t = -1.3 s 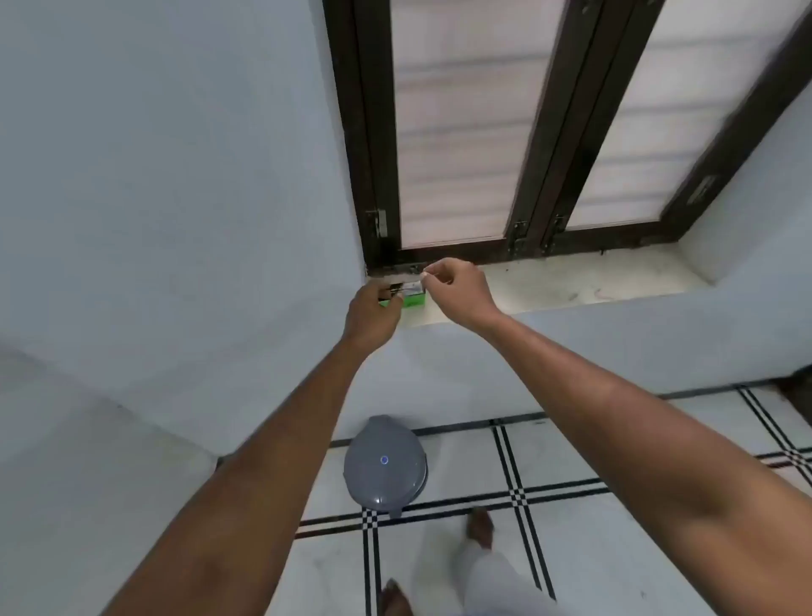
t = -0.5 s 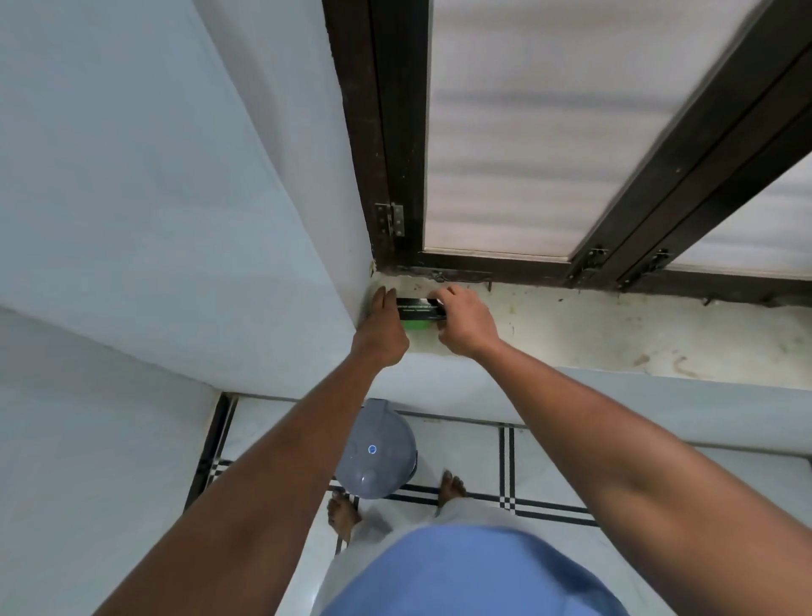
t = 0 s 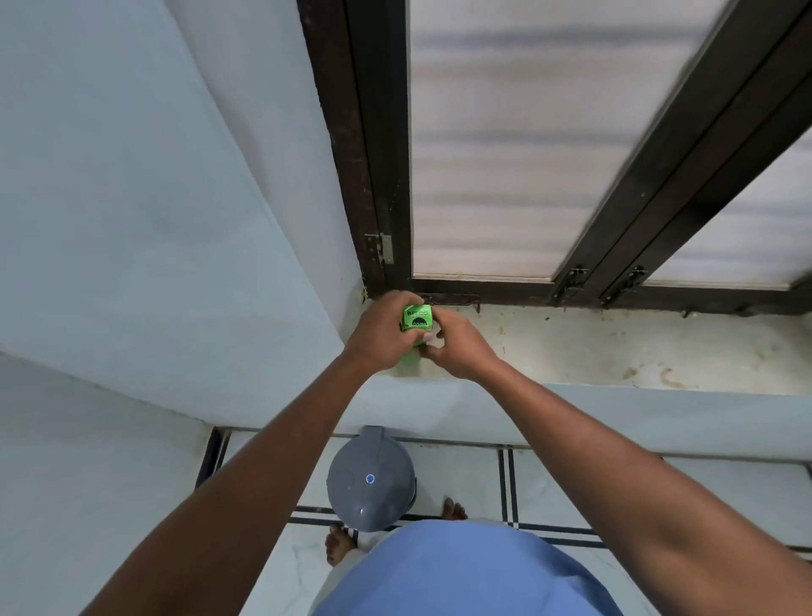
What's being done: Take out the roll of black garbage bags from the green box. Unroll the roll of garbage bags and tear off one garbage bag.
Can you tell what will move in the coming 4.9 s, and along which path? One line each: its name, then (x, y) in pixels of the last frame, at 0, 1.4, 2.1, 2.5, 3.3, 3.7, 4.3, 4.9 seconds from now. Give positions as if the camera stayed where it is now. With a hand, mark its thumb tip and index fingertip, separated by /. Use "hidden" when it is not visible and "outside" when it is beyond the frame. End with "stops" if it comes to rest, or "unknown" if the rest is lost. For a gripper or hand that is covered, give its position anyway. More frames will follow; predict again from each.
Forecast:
green cardboard box: (416, 323) (426, 357) (430, 360) (430, 363) (431, 369) (431, 367) (428, 343) (440, 380)
roll of black garbage bags: hidden (427, 334) (434, 332) (429, 335) (423, 335) (424, 317) (415, 278) (418, 311)
left hand: (428, 334)/(418, 304) (418, 318)/(416, 319) (416, 340)/(416, 328) (424, 326)/(426, 316) (431, 346)/(416, 333) (429, 293)/(410, 286) (393, 249)/(378, 254) (400, 272)/(387, 278)
right hand: (415, 348)/(417, 315) (436, 323)/(433, 310) (419, 343)/(440, 319) (416, 349)/(426, 325) (414, 354)/(424, 324) (411, 365)/(428, 335) (440, 356)/(447, 326) (447, 299)/(434, 309)

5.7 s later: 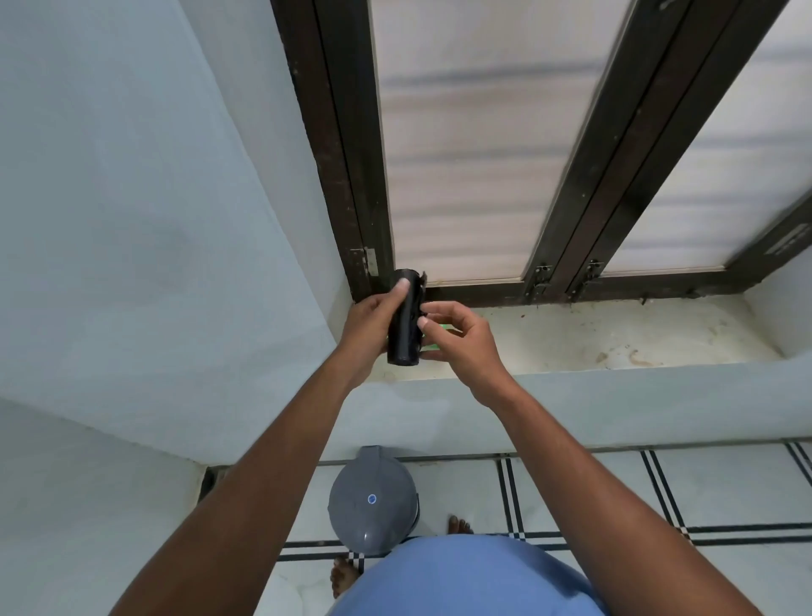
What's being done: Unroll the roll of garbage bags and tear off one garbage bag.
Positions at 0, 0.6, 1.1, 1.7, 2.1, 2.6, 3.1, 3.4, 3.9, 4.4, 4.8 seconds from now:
roll of black garbage bags: (406, 318) (401, 321) (400, 330) (389, 321) (388, 319) (391, 311) (394, 313) (390, 305) stops
single black garbage bag: hidden hidden (431, 326) (443, 316) (450, 304) (450, 299) (458, 311) (467, 317) (470, 306) (454, 314) (454, 315)
left hand: (402, 282)/(409, 301) (422, 307)/(393, 300) (398, 297)/(419, 310) (415, 306)/(411, 308) (407, 299)/(407, 300) (417, 284)/(400, 285) (408, 285)/(407, 291) (407, 279)/(408, 284) (393, 263)/(402, 277) (387, 269)/(407, 283) (381, 272)/(405, 286)
right hand: (425, 320)/(424, 310) (426, 290)/(407, 312) (433, 308)/(426, 317) (469, 297)/(465, 305) (493, 273)/(481, 292) (437, 313)/(430, 319) (445, 314)/(442, 321) (436, 313)/(437, 325) (440, 316)/(445, 326) (456, 315)/(461, 324) (462, 312)/(464, 328)

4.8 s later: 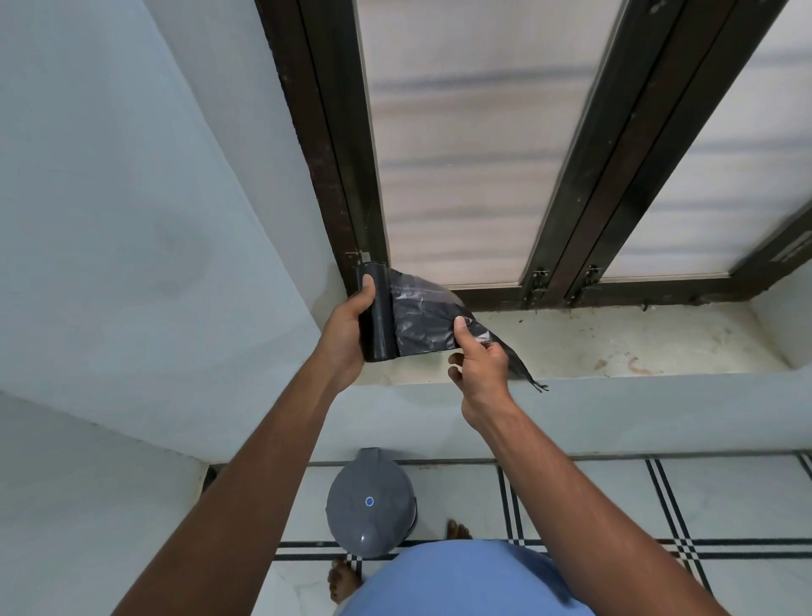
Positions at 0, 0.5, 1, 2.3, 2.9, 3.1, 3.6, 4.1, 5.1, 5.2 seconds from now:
single black garbage bag: (445, 320) (458, 326) (464, 322) (467, 329) (474, 327) (480, 332) (465, 347) stops
left hand: (372, 277)/(397, 290) (369, 281)/(396, 294) (376, 274)/(400, 289) (374, 280)/(389, 287) (365, 278)/(392, 288) (380, 277)/(396, 289) (394, 283)/(407, 293) (384, 298)/(384, 297) (392, 276)/(382, 286) (390, 276)/(381, 285)
right hand: (454, 317)/(456, 333) (450, 324)/(451, 338) (453, 324)/(457, 338) (428, 325)/(430, 338) (424, 323)/(430, 337) (414, 325)/(421, 346) (426, 269)/(419, 275) (419, 286)/(422, 296) (403, 278)/(402, 296) (403, 276)/(402, 293)

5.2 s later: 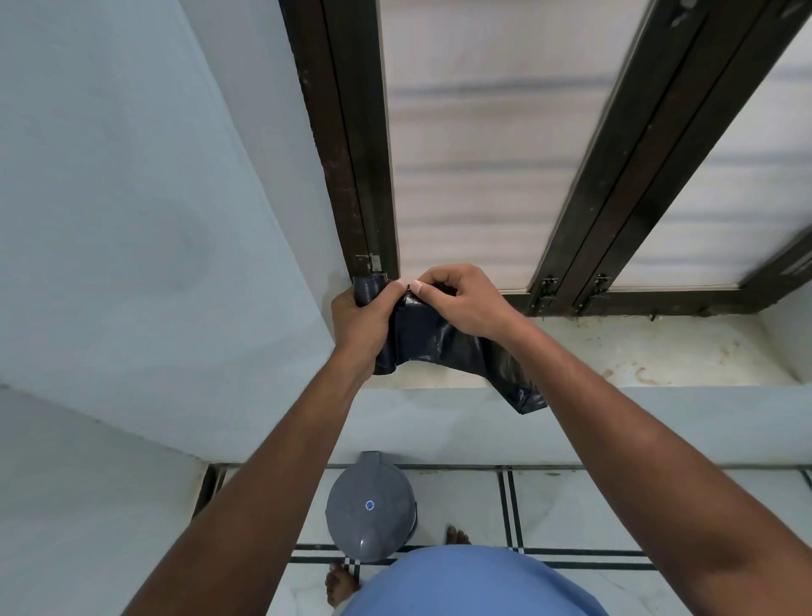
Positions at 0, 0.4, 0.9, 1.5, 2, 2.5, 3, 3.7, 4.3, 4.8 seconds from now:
roll of black garbage bags: (379, 324) (379, 305) (383, 298) (374, 315) (370, 323) (373, 323) (376, 323) stops
single black garbage bag: (471, 351) (467, 353) (461, 355) (465, 351) (486, 362) (476, 367) (472, 365) (454, 363) (453, 360) (449, 356)
left hand: (402, 280)/(393, 289) (400, 279)/(393, 285) (401, 276)/(398, 283) (393, 263)/(382, 279) (406, 304)/(392, 297) (406, 302)/(390, 294) (406, 300)/(395, 291) (408, 300)/(396, 287) (411, 305)/(401, 290) (406, 298)/(397, 286)
right hand: (415, 280)/(413, 298) (419, 280)/(416, 298) (419, 281)/(416, 295) (416, 286)/(427, 305) (421, 284)/(427, 307) (414, 292)/(424, 313) (415, 299)/(424, 312) (416, 303)/(422, 313) (417, 305)/(423, 310) (416, 298)/(420, 306)

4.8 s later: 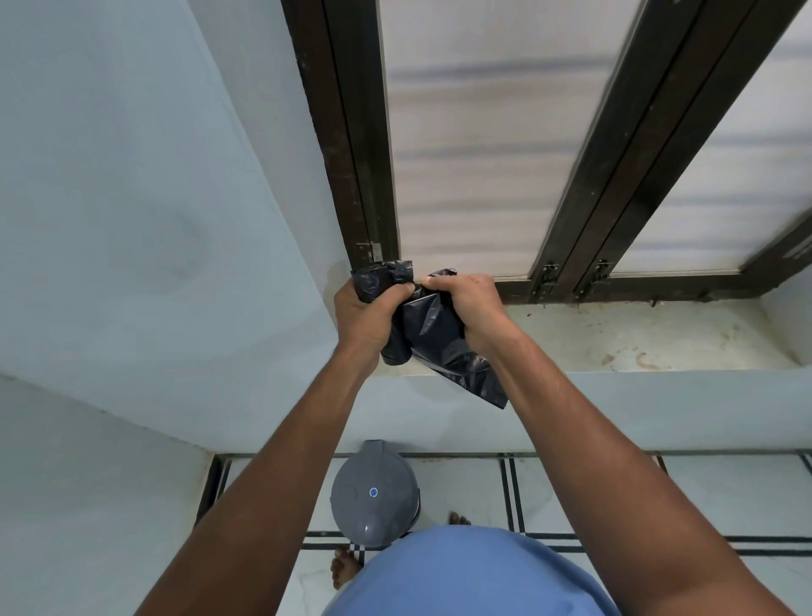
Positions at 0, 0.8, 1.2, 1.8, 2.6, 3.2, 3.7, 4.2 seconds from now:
single black garbage bag: (450, 342) (479, 352) (478, 353) (478, 356) (480, 353) (478, 346) stops
left hand: (408, 284)/(398, 272) (406, 289)/(397, 279) (404, 284)/(390, 279) (410, 325)/(410, 306) (408, 344)/(412, 316) (408, 334)/(409, 313) (413, 334)/(413, 308) (412, 339)/(409, 312)
right hand: (418, 285)/(422, 293) (434, 300)/(436, 312) (421, 297)/(424, 307) (421, 319)/(437, 327) (428, 332)/(438, 337) (431, 325)/(460, 322) (426, 326)/(431, 328) (423, 325)/(434, 326)

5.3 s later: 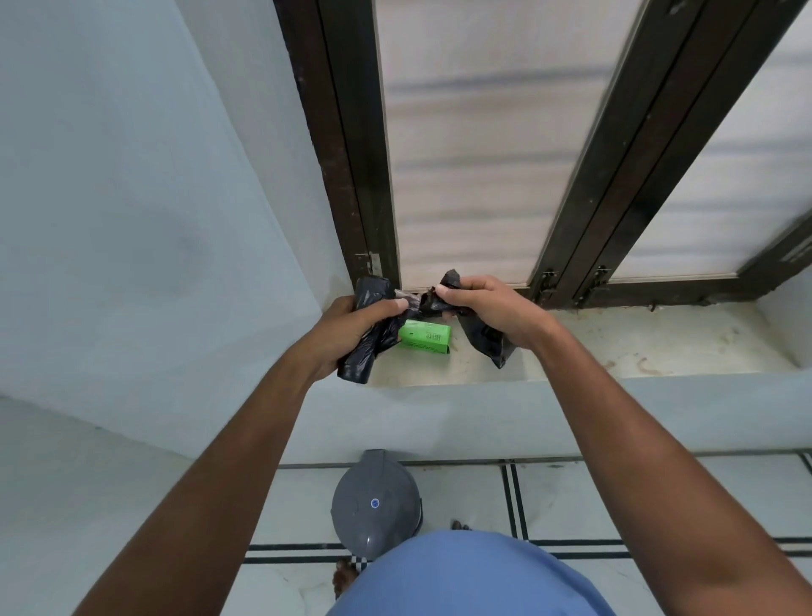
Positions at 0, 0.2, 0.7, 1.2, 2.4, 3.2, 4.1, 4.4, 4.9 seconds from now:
roll of black garbage bags: (368, 330) (367, 326) (382, 322) (359, 330) (392, 357) (449, 344) (410, 329) (415, 327) (434, 332)
single black garbage bag: (481, 330) (481, 334) (442, 337) (456, 318) (466, 359) (536, 334) (538, 342) stops
left hand: (404, 302)/(403, 307) (400, 300)/(397, 297) (409, 296)/(419, 294) (389, 304)/(388, 311) (418, 333)/(414, 336) (477, 317)/(473, 324) (422, 290)/(422, 302) (415, 297)/(412, 296) (415, 316)/(419, 300)
right hand: (441, 289)/(443, 306) (447, 301)/(441, 310) (422, 278)/(420, 304) (473, 256)/(477, 272) (477, 374)/(476, 370) (508, 331)/(555, 315) (415, 363)/(428, 342) (424, 360)/(440, 349) (450, 334)/(445, 331)

